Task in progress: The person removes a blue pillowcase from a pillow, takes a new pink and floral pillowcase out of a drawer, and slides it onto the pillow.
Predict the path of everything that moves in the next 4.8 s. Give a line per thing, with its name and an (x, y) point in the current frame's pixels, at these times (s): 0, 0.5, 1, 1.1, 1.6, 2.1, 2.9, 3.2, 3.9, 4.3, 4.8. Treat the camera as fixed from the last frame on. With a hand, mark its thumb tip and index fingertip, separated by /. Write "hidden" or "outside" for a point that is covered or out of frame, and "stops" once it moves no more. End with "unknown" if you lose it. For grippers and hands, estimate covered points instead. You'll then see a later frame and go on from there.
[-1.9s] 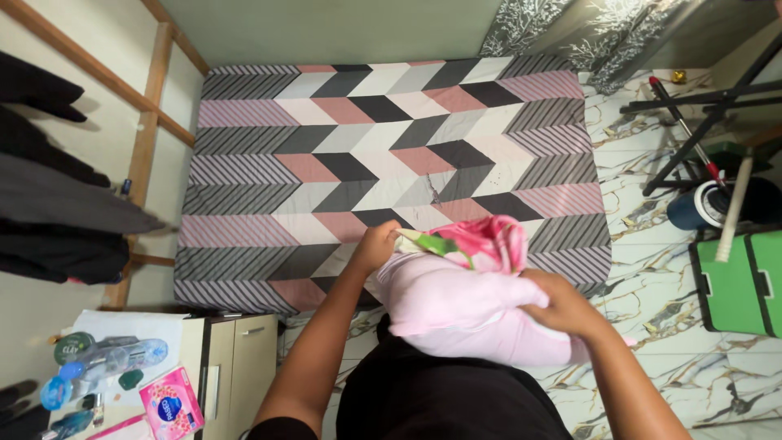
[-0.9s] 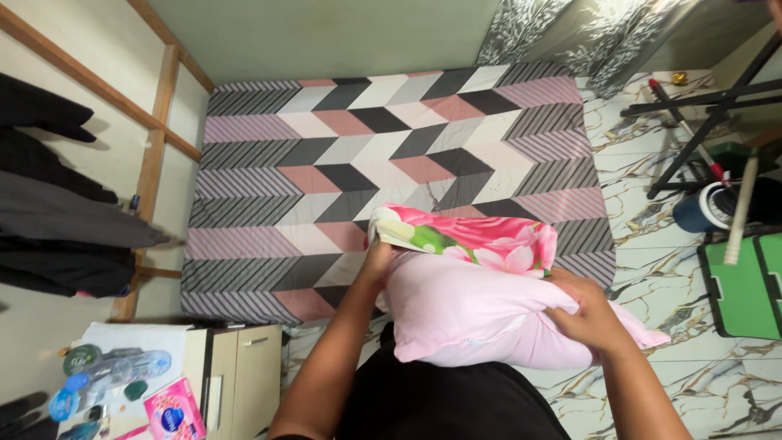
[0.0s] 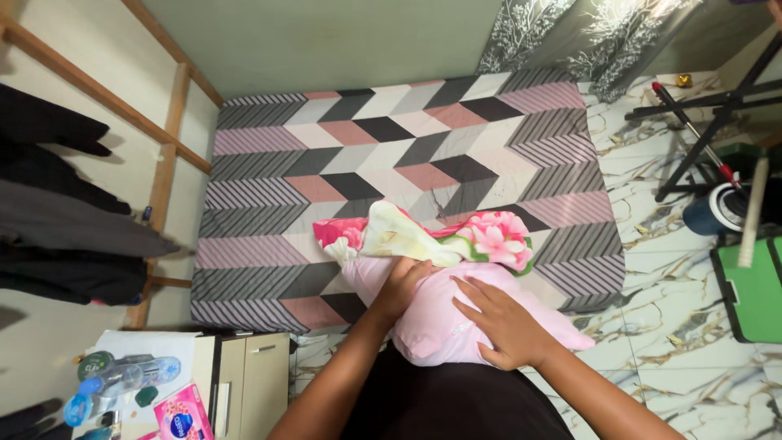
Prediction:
light pink pillow: (458, 306) (434, 278) (476, 269) (491, 275) (508, 314) (461, 299) (436, 315) (445, 311) (461, 315) (468, 315) (451, 293)
pink and green floral pillowcase: (428, 240) (434, 223) (458, 206) (483, 212) (496, 251) (412, 238) (410, 254) (421, 250) (457, 255) (444, 258) (402, 249)
left hand: (427, 265)/(434, 257) (451, 283)/(455, 284) (430, 255)/(427, 247) (427, 257)/(421, 255) (454, 281)/(454, 272) (411, 270)/(409, 257) (363, 291)/(351, 274) (382, 291)/(374, 261) (432, 301)/(439, 279) (464, 296)/(461, 277) (454, 266)/(449, 254)
right hand: (480, 343)/(456, 297) (449, 276)/(452, 251) (460, 244)/(461, 228) (463, 249)/(464, 234) (484, 282)/(488, 268) (546, 263)/(539, 251) (485, 302)/(480, 281) (487, 296)/(492, 276) (479, 290)/(482, 277) (501, 310)/(513, 277) (450, 322)/(465, 283)

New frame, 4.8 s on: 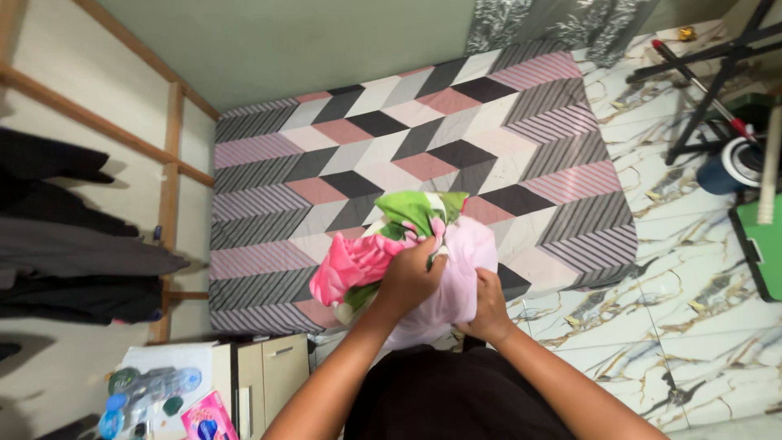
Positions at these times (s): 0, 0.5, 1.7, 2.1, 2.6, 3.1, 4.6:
light pink pillow: (446, 287) (429, 244) (434, 281) (402, 311) (405, 325) (415, 291) (445, 283)
pink and green floral pillowcase: (391, 247) (416, 264) (404, 263) (366, 277) (353, 296) (379, 242) (461, 244)
left hand: (444, 259)/(439, 249) (484, 302)/(481, 274) (395, 276)/(407, 253) (362, 289)/(367, 254) (326, 306)/(331, 272) (323, 260)/(312, 222) (438, 255)/(438, 251)
right hand: (448, 316)/(459, 276) (416, 284)/(412, 253) (451, 290)/(441, 265) (459, 289)/(467, 219) (459, 284)/(446, 265) (460, 265)/(464, 264) (493, 318)/(490, 297)

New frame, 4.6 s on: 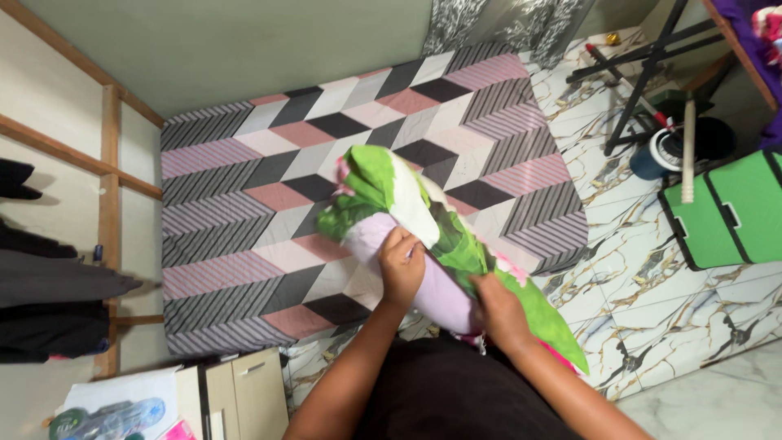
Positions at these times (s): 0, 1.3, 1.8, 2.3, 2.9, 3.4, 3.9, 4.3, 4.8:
light pink pillow: (428, 271) (384, 243) (389, 240) (428, 234) (426, 232) (429, 233) (429, 242) (413, 244) (403, 253)
pink and green floral pillowcase: (440, 232) (352, 192) (351, 165) (405, 165) (429, 207) (436, 221) (434, 231) (413, 227) (403, 243)
left hand: (420, 245)/(420, 240) (417, 232)/(417, 222) (289, 233)/(287, 216) (418, 234)/(426, 228) (453, 286)/(468, 276) (404, 281)/(410, 265) (370, 235)/(368, 231) (384, 231)/(386, 227) (358, 247)/(359, 242)
right hand: (477, 301)/(472, 281) (419, 243)/(424, 218) (442, 224)/(447, 208) (487, 220)/(492, 212) (478, 227)/(502, 195) (464, 222)/(473, 206) (475, 224)/(491, 212) (453, 262)/(457, 248) (467, 282)/(464, 275)

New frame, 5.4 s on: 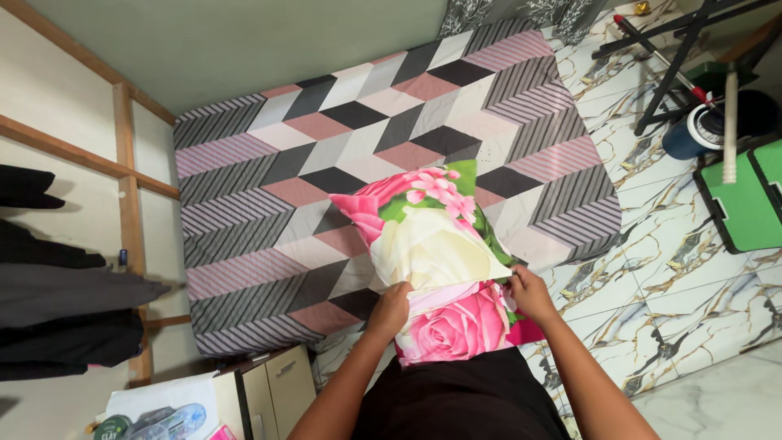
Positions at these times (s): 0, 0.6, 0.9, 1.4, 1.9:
light pink pillow: (437, 271) (436, 262) (428, 271) (429, 267) (421, 231)
pink and green floral pillowcase: (437, 263) (436, 257) (428, 267) (428, 263) (421, 231)
left hand: (403, 297)/(409, 290) (440, 285)/(436, 281) (445, 279)/(454, 267) (440, 298)/(438, 279) (374, 309)/(402, 298)
right hand: (510, 277)/(505, 273) (493, 292)/(492, 273) (445, 309)/(449, 263) (460, 282)/(460, 260) (477, 248)/(466, 236)

